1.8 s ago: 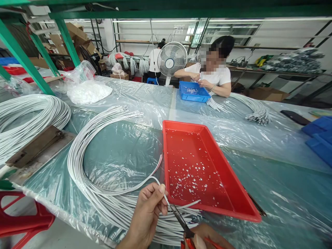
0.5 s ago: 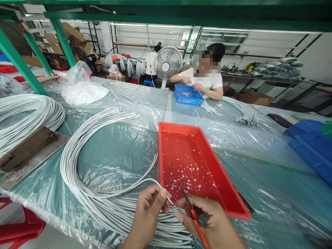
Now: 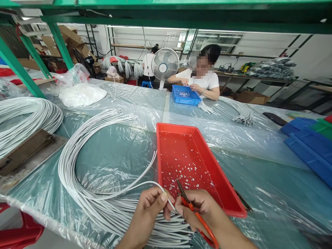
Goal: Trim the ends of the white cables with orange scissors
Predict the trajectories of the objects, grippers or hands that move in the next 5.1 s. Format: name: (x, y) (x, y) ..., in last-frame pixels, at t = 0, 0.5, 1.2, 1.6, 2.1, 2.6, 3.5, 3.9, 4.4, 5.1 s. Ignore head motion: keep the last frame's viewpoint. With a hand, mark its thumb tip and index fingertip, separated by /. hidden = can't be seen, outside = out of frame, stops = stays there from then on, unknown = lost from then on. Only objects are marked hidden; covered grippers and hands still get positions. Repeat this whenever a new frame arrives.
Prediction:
orange-handled scissors: (191, 207) (189, 200) (199, 208) (191, 207) (187, 209) (203, 181) (199, 201) (191, 206) (193, 204) (192, 180)
white cable: (139, 185) (138, 191) (141, 194) (140, 196) (142, 191) (144, 188) (145, 192) (146, 194) (176, 192) (169, 186)
left hand: (168, 192)/(176, 205) (169, 194)/(174, 197) (171, 193)/(175, 194) (174, 196)/(175, 196) (177, 185)/(176, 195) (176, 178)/(173, 189) (172, 184)/(177, 198) (175, 187)/(176, 205) (171, 197)/(179, 191) (169, 186)/(173, 190)
right hand: (174, 212)/(180, 217) (177, 201)/(180, 213) (186, 202)/(183, 196) (189, 204)/(186, 207) (187, 207)/(182, 200) (203, 180)/(204, 183) (180, 195)/(181, 192) (188, 196)/(182, 196) (185, 196)/(184, 200) (187, 183)/(183, 172)

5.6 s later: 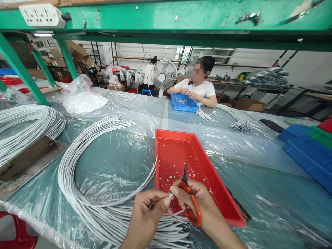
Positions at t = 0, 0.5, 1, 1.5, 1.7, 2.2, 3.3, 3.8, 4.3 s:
orange-handled scissors: (188, 192) (188, 195) (182, 196) (182, 196) (182, 196) (182, 195) (178, 199) (180, 233) (200, 226)
white cable: (170, 196) (165, 191) (165, 192) (166, 192) (166, 192) (166, 191) hidden hidden hidden
left hand: (171, 197)/(176, 205) (167, 189)/(171, 195) (169, 191)/(173, 199) (169, 192)/(175, 199) (170, 192)/(177, 200) (170, 191)/(176, 201) outside/(188, 229) (155, 200)/(155, 211) (157, 160)/(156, 156)
right hand: (170, 193)/(174, 196) (176, 189)/(183, 189) (178, 190)/(185, 193) (178, 191)/(188, 199) (178, 191)/(189, 201) (178, 192)/(189, 201) (169, 197)/(183, 207) (183, 230)/(177, 222) (191, 213)/(193, 214)

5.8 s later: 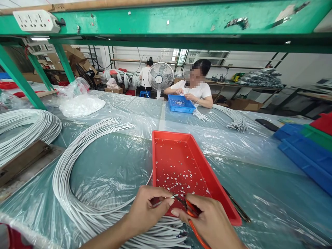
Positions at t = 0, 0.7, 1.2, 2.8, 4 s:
orange-handled scissors: (189, 210) (188, 209) (195, 202) hidden (183, 201)
white cable: (171, 198) (169, 193) (169, 192) (162, 188) (165, 195)
left hand: (172, 199)/(175, 208) (166, 200)/(171, 194) (169, 194)/(172, 201) (165, 190)/(166, 200) (166, 197)/(169, 206)
right hand: (176, 208)/(199, 214) (175, 209)/(197, 216) (177, 201)/(181, 203) unknown

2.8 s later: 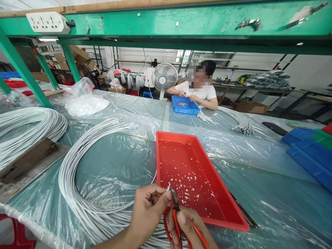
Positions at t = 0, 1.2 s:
white cable: (168, 189) (171, 196)
left hand: (171, 191)/(172, 201) (172, 198)/(174, 207)

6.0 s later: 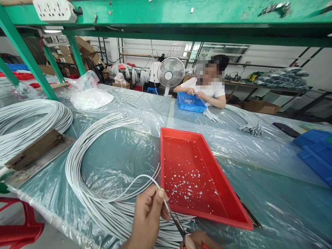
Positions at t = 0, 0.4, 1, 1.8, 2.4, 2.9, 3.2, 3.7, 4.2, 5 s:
orange-handled scissors: hidden hidden hidden (195, 207) (203, 213) (200, 220) (202, 218) (203, 210) (207, 206) (205, 202)
white cable: (141, 176) (141, 176) (142, 175) (145, 180) (146, 185) (144, 205) (146, 205) (153, 197) (189, 191) (189, 192)
left hand: (165, 187)/(168, 202) (165, 189)/(168, 204) (165, 187)/(172, 203) (172, 194)/(181, 209) (173, 193)/(175, 200) (176, 203)/(178, 205) (179, 205)/(178, 202) (183, 202)/(193, 213) (187, 190)/(192, 195) (188, 192)/(195, 208)

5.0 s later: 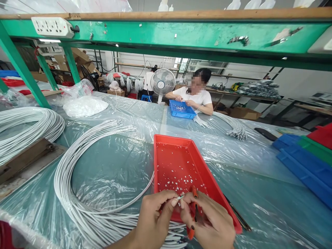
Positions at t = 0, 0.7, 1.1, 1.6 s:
orange-handled scissors: (193, 207) (196, 188) (195, 186) (194, 207)
white cable: (179, 198) (171, 188) (172, 190) (173, 193)
left hand: (178, 199)/(185, 214) (173, 188)/(177, 194) (175, 190)/(173, 194) (175, 194)/(174, 199)
right hand: (185, 201)/(184, 206) (192, 185)/(187, 180) (189, 181)/(189, 182) (181, 199)/(177, 195)

